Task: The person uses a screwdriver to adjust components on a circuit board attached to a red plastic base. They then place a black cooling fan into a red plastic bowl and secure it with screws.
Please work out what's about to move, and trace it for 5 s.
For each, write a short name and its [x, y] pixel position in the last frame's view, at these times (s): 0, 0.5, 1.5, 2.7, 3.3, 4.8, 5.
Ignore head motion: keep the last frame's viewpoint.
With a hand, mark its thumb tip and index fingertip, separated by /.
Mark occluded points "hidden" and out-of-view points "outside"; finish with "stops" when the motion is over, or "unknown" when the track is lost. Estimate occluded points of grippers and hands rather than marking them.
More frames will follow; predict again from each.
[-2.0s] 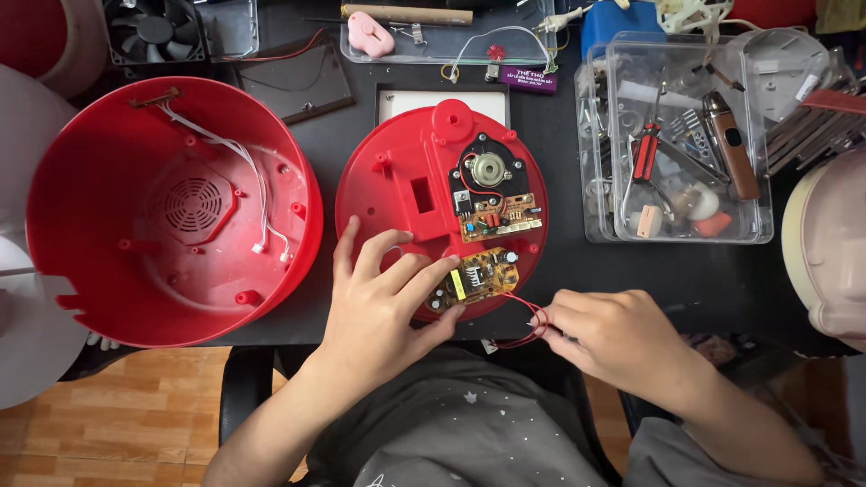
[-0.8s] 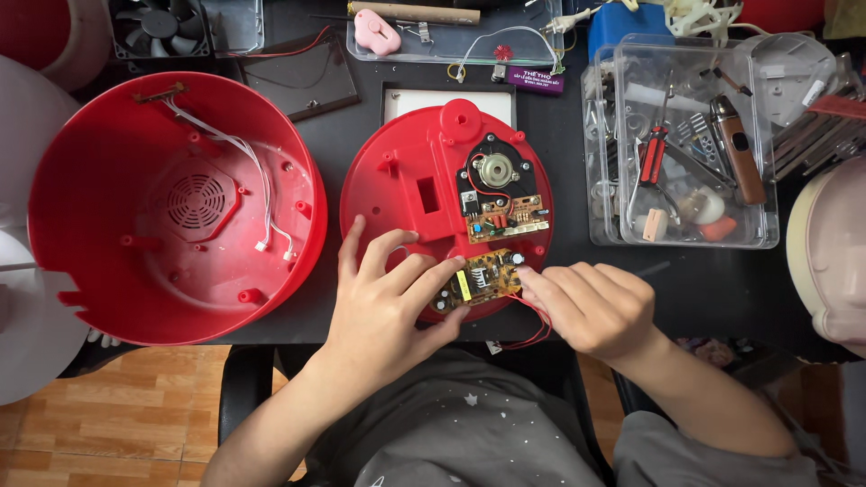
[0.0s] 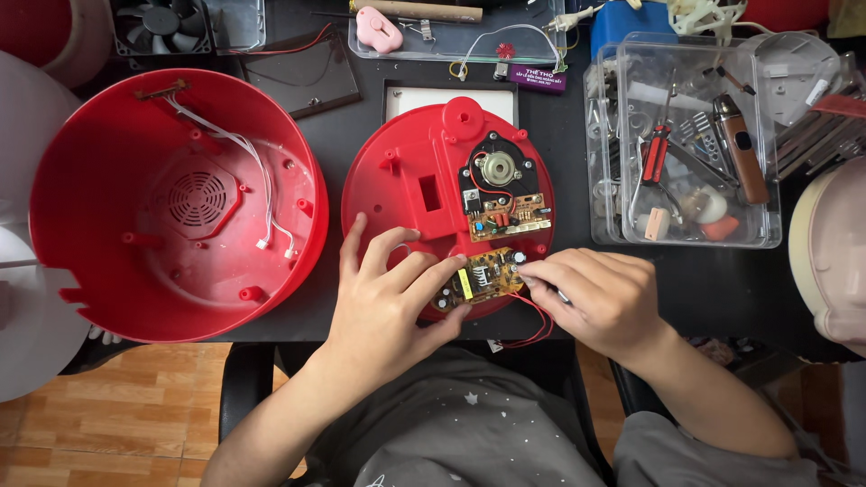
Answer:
dark grey precision screwdriver: [566, 298] [651, 326] [587, 276] [586, 240] [592, 252] [558, 261] [562, 253]
right hand: [528, 267]/[527, 271] [623, 311]/[620, 321] [587, 318]/[619, 274] [603, 243]/[591, 202] [580, 270]/[607, 231] [624, 272]/[604, 273] [597, 260]/[560, 238]

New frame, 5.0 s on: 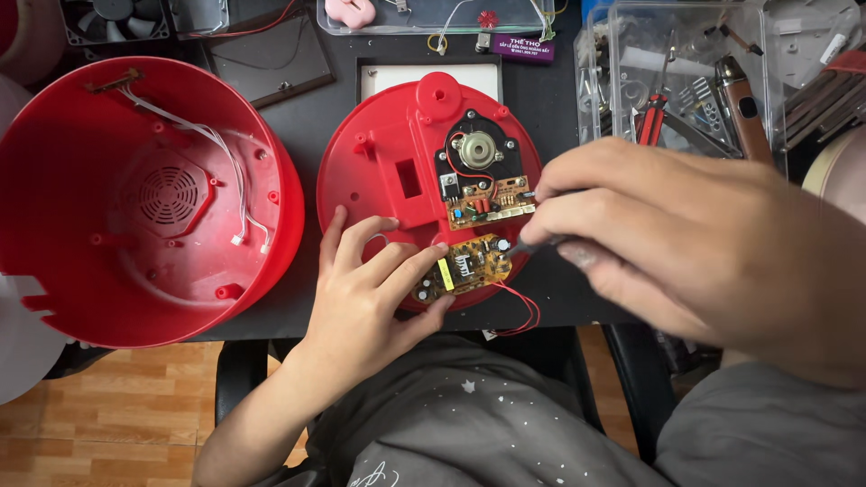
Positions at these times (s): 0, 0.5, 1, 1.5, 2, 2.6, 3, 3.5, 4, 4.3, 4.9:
dark grey precision screwdriver: [539, 243] [544, 248] [571, 255] [550, 271] [559, 264] [577, 250] [563, 261] [571, 268] [557, 242] [569, 241] [572, 235]
right hand: [577, 250]/[536, 227] [607, 258]/[526, 212] [529, 274]/[593, 231] [558, 284]/[539, 264] [588, 271]/[567, 243] [537, 260]/[627, 231] [605, 278]/[581, 240] [556, 271]/[650, 268] [530, 261]/[581, 221] [593, 254]/[584, 214] [572, 250]/[574, 189]

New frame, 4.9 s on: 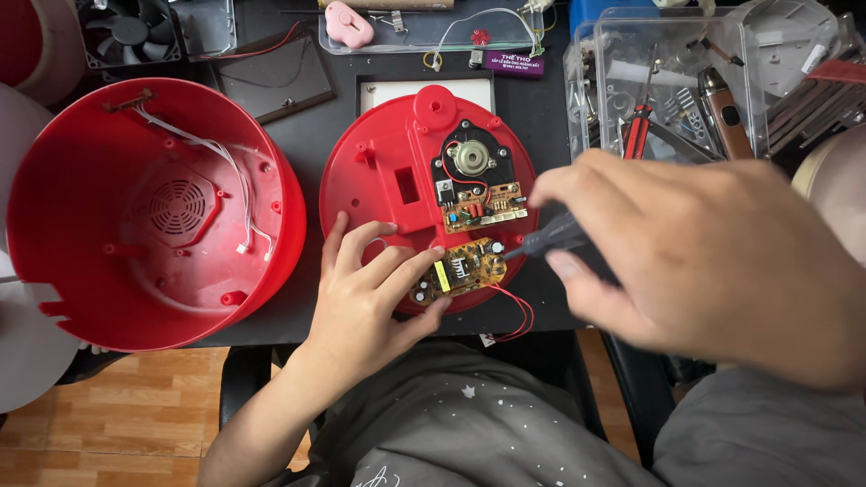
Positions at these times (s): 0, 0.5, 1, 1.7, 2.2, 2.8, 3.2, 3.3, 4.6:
dark grey precision screwdriver: [559, 237] [569, 275] [561, 269] [545, 268] [551, 259] [538, 259] [544, 272] [538, 268] [553, 275]
right hand: [559, 251]/[560, 193] [552, 296]/[639, 272] [586, 293]/[579, 243] [567, 286]/[515, 222] [533, 283]/[571, 239] [579, 275]/[516, 267] [533, 298]/[591, 279] [531, 290]/[579, 262] [558, 297]/[558, 263]

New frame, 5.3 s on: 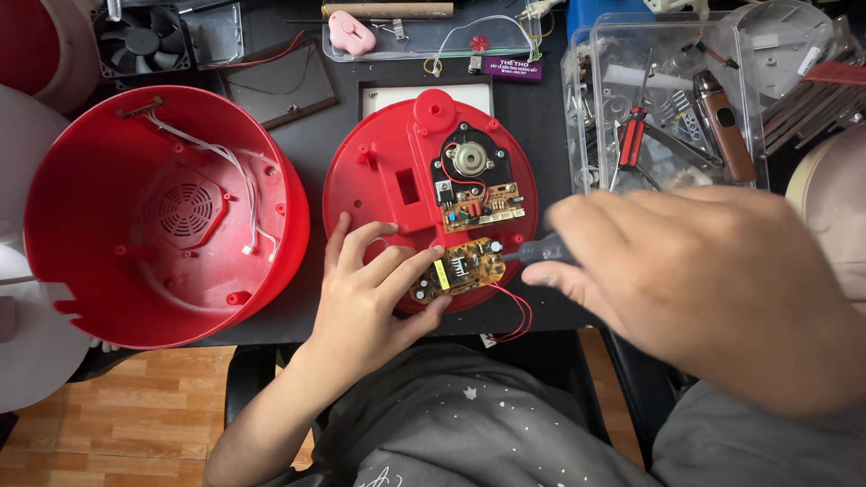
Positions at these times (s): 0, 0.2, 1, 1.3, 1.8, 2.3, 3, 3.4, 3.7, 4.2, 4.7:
dark grey precision screwdriver: [548, 250] [542, 263] [541, 256] [534, 260] [520, 261] [543, 256] [516, 259] [539, 264] [539, 266] [512, 252] [524, 257]
right hand: [523, 272]/[622, 258] [568, 295]/[530, 237] [512, 282]/[586, 239] [526, 276]/[525, 215] [558, 272]/[527, 270] [512, 270]/[586, 238] [568, 276]/[528, 275] [528, 270]/[544, 250] [505, 284]/[546, 242] [581, 258]/[524, 270] [540, 261]/[548, 256]

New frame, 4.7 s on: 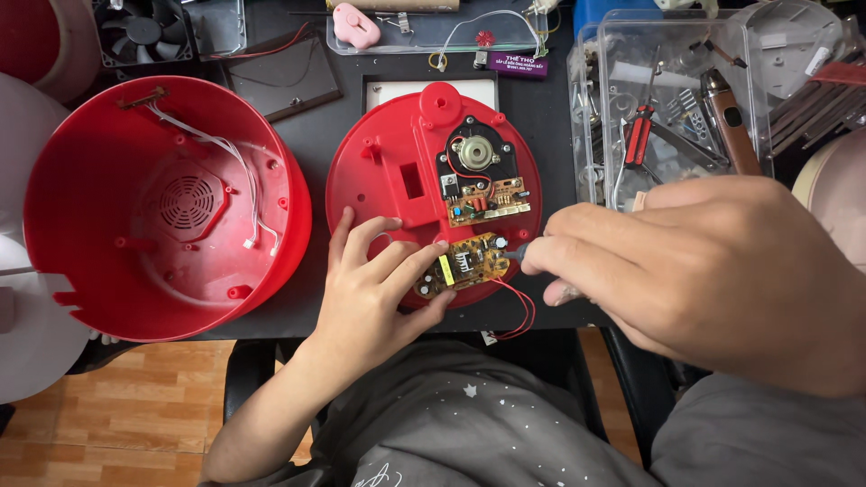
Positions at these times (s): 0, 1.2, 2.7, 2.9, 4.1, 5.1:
dark grey precision screwdriver: [528, 254] hidden hidden hidden [594, 217] [584, 227]
small yellow circuit board with red wires: [464, 264] [486, 302] [486, 303] [486, 303] [467, 301] [470, 300]
round red plastic base: [434, 199] [452, 234] [449, 236] [448, 235] [442, 224] [449, 225]
left hand: [449, 284]/[442, 244] [469, 326]/[463, 281] [471, 326]/[461, 284] [471, 326]/[461, 283] [470, 317]/[439, 297] [469, 329]/[439, 294]
right hand: [544, 259]/[552, 254] [487, 41]/[423, 40] [391, 71]/[396, 64] [391, 69]/[394, 66] [462, 319]/[455, 311] [460, 314]/[458, 304]

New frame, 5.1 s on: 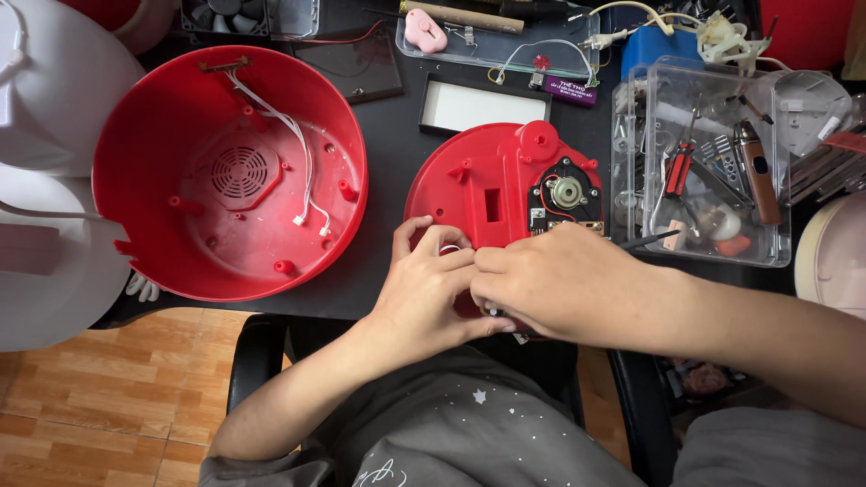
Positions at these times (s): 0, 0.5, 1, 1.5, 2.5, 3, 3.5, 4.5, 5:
dark grey precision screwdriver: [633, 243] [635, 242] [638, 241] [634, 244] [588, 210] [566, 206] [559, 210] [546, 260] [533, 307]
left hand: [515, 326]/[485, 291] [514, 328]/[487, 286] [514, 327]/[485, 291] [513, 321]/[480, 293] [513, 328]/[485, 287] [491, 330]/[481, 283] [488, 302]/[480, 277] [513, 328]/[518, 269] [514, 327]/[519, 268]
right hand: [501, 312]/[502, 302] [501, 283]/[478, 285] [501, 307]/[478, 304] [498, 303]/[498, 310] [484, 309]/[481, 312] [465, 300]/[476, 319] [463, 264]/[444, 264] [673, 313]/[614, 357] [549, 333]/[556, 307]

